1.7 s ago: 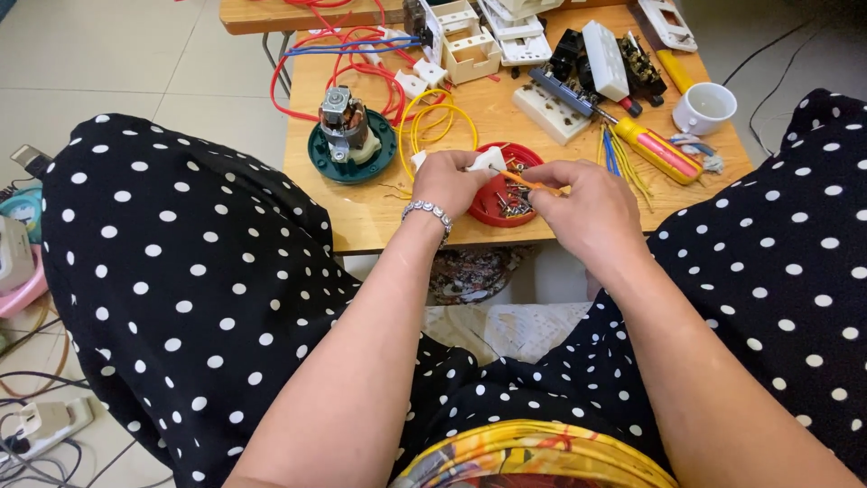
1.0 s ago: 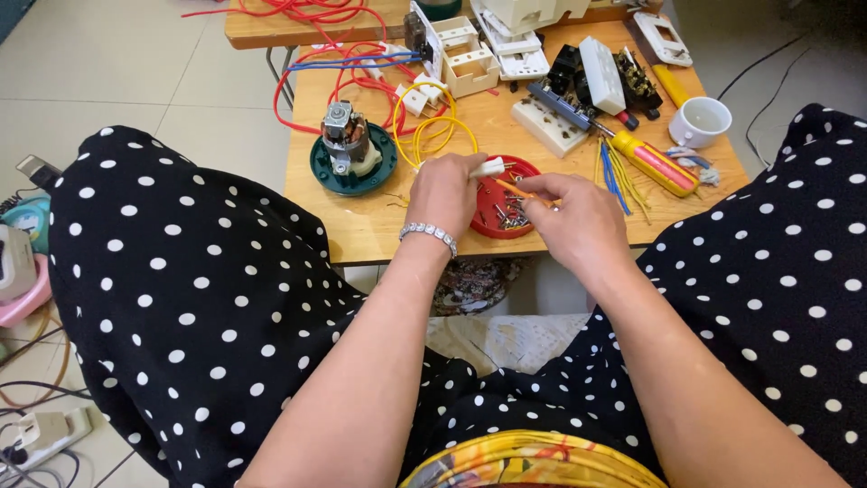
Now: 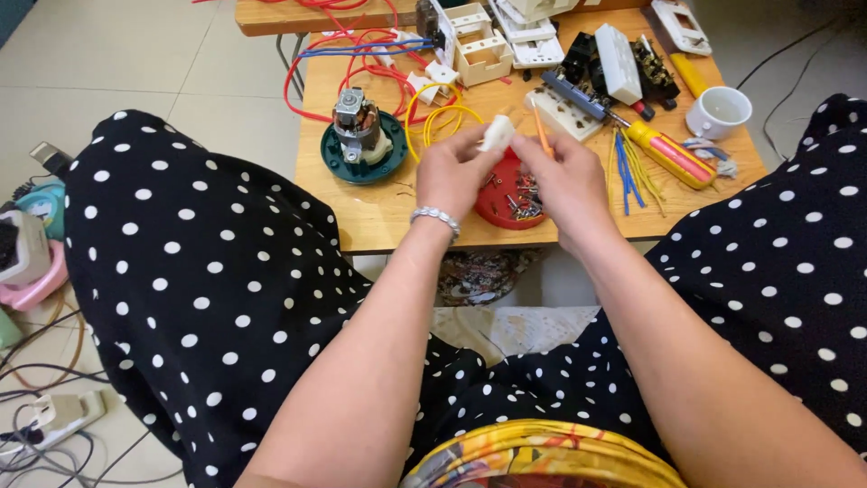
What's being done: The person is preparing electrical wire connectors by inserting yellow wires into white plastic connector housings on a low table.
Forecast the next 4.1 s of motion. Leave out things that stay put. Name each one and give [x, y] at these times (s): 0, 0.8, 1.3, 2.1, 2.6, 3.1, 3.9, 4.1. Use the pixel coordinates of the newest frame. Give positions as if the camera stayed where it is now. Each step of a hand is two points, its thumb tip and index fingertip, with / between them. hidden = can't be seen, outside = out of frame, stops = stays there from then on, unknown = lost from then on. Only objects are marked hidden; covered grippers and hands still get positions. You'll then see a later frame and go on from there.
small orange screwdriver: [542, 133] [543, 132] [591, 120] [497, 164] [493, 167] hidden hidden hidden
white plug cover half: [500, 133] [517, 145] [568, 147] [590, 171] stops
white plug base half: [493, 133] [511, 143] [487, 133] [467, 135] [477, 133] [472, 135] [455, 147] [454, 146]
metal plug pin: hidden hidden [495, 114] [458, 114] [471, 114] [460, 121] [442, 134] [439, 136]
metal plug pin: hidden hidden [509, 122] [475, 114] [489, 113] [476, 119] [457, 127] [454, 129]
left hand: [500, 154]/[488, 129] [513, 177]/[508, 141] [478, 148]/[471, 133] [462, 145]/[460, 131] [469, 148]/[467, 131] [476, 132]/[469, 130] [453, 134]/[472, 142] [450, 136]/[472, 140]
right hand: [520, 139]/[528, 147] [519, 144]/[530, 140] [578, 145]/[581, 138] [511, 185]/[488, 147] [501, 184]/[487, 147] [498, 184]/[477, 152] [488, 192]/[461, 165] [487, 194]/[456, 158]

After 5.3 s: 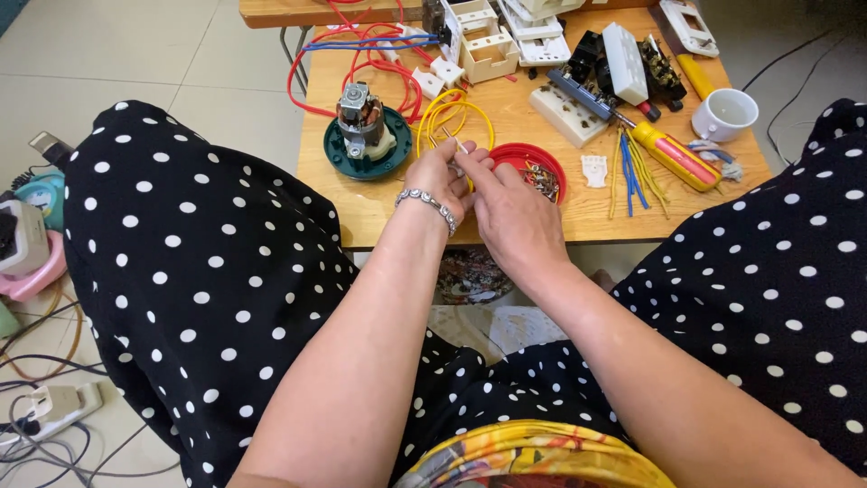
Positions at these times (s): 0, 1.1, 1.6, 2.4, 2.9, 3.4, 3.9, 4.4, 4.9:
small orange screwdriver: hidden [542, 165] [524, 166] [541, 138] [545, 143] [552, 156] [543, 168] [624, 151] [561, 142]
white plug base half: [457, 146] [451, 143] [458, 141] [497, 157] [497, 156] [496, 142] [505, 149] [585, 153] [585, 152]
metal plug pin: [446, 134] [442, 127] [453, 123] hidden hidden [511, 135] [498, 121] [494, 129] [498, 140]
metal plug pin: hidden [457, 123] [469, 123] hidden hidden hidden [502, 126] [503, 137] [503, 148]
left hand: [446, 140]/[470, 141] [460, 134]/[465, 142] [467, 139]/[464, 146] [505, 174]/[501, 164] [508, 178]/[501, 151] [504, 157]/[501, 135] [506, 143]/[501, 130] [485, 152]/[482, 136] [486, 150]/[482, 140]
right hand: [482, 194]/[456, 160] [556, 176]/[531, 153] [535, 175]/[519, 153] [511, 148]/[515, 139] [516, 148]/[517, 151] [524, 139]/[526, 138] [512, 154]/[513, 148] [599, 155]/[603, 149] [549, 158]/[555, 128]

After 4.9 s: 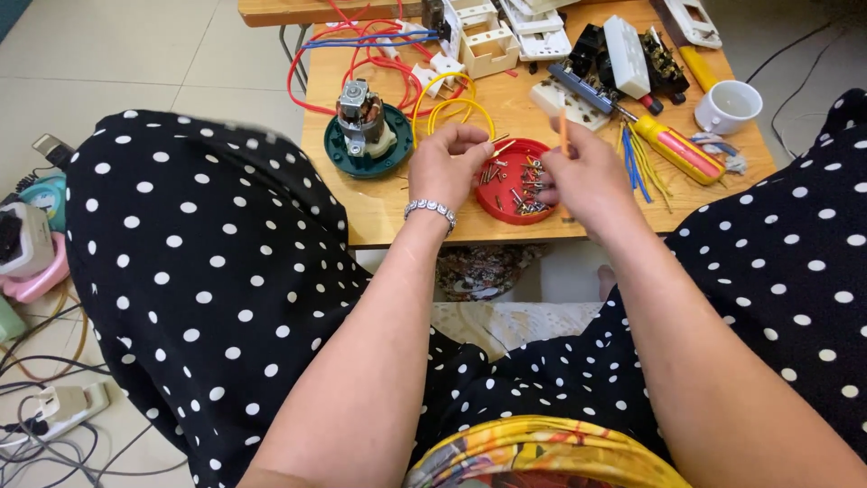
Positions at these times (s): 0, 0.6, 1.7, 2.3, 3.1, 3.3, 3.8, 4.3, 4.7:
small orange screwdriver: [564, 142] [531, 158] [504, 166] [505, 161] [509, 162] [511, 162] [512, 161] [512, 163] [527, 166]
metal plug pin: [500, 140] [496, 144] [482, 126] [484, 124] [484, 131] stops
metal plug pin: [505, 148] hidden hidden hidden [514, 201] [506, 209] stops
left hand: [488, 150]/[484, 140] [485, 154]/[483, 156] [475, 137]/[477, 144] [477, 135]/[479, 139] [477, 142]/[475, 145] stops
right hand: [552, 158]/[558, 128] [511, 166]/[511, 165] [512, 187]/[510, 170] [522, 177]/[516, 163] [532, 177]/[514, 160] [534, 184]/[520, 167] [534, 183]/[524, 166] [536, 185]/[524, 167] [534, 192]/[528, 165]

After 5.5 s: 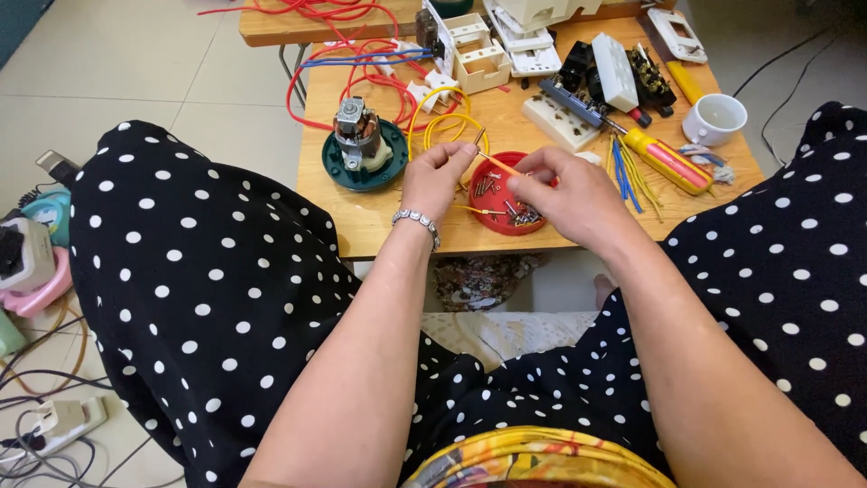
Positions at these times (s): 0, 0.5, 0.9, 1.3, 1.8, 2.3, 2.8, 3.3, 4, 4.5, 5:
small orange screwdriver: [508, 168] [506, 165] [505, 166] [505, 166] [505, 167] [501, 170] [504, 173] [508, 178] [527, 166] [526, 171] [524, 175]
metal plug pin: [480, 138] [482, 134] [481, 135] [481, 135] [482, 138] [484, 140] [486, 144] [495, 152] [497, 164] [499, 174] hidden
left hand: [475, 149]/[472, 150] [476, 148]/[473, 148] [475, 148]/[473, 149] [474, 149]/[473, 148] [476, 150]/[474, 149] [476, 153]/[475, 154] [481, 156]/[478, 157] [489, 163]/[487, 163] [482, 163]/[479, 164] [485, 176]/[485, 175] [483, 173]/[484, 167]
right hand: [517, 187]/[520, 178] [530, 177]/[524, 192] [528, 185]/[526, 184] [527, 181]/[522, 184] [531, 180]/[521, 184] [514, 187]/[512, 190] [524, 184]/[512, 197] [520, 191]/[516, 192] [537, 181]/[538, 184] [533, 185]/[537, 189] [530, 190]/[534, 194]

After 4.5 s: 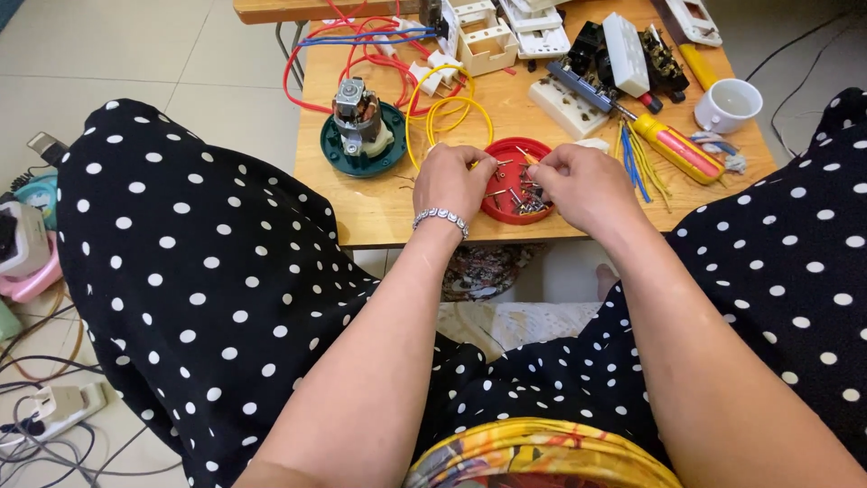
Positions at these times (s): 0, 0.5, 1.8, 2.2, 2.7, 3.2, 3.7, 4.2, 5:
small orange screwdriver: [531, 160] [529, 164] [543, 157] [544, 157] [505, 160] [504, 164] [508, 168] [516, 171] [520, 175]
metal plug pin: hidden hidden [507, 173] [496, 151] [484, 125] [486, 130] [486, 134] [486, 141] [489, 145]
left hand: [489, 165]/[489, 164] [488, 162]/[488, 156] [505, 161]/[499, 168] [505, 183]/[505, 173] [478, 139]/[474, 141] [477, 143]/[477, 148] [479, 145]/[477, 148] [481, 152]/[474, 155] [482, 158]/[476, 161]
right hand: [538, 175]/[542, 179] [535, 179]/[539, 183] [522, 177]/[521, 176] [523, 176]/[523, 174] [519, 175]/[516, 166] [522, 180]/[516, 170] [528, 179]/[520, 172] [525, 192]/[519, 167] [534, 197]/[531, 178]

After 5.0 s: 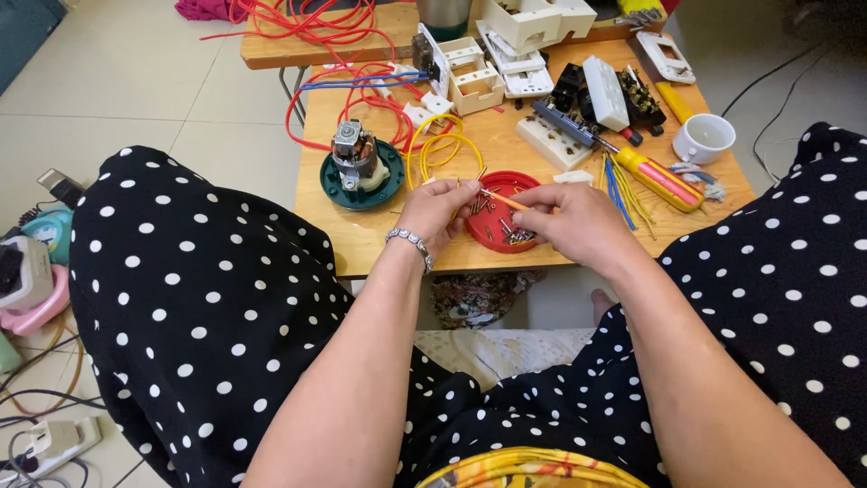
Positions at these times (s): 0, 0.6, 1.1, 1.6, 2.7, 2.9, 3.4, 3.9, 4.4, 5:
metal plug pin: [482, 174] [486, 176] [486, 177] [491, 190] [485, 169] stops
left hand: [476, 186]/[470, 189] [481, 187]/[475, 191] [484, 187]/[477, 192] [484, 199]/[481, 199] [484, 182]/[477, 185] [486, 176]/[480, 180] stops

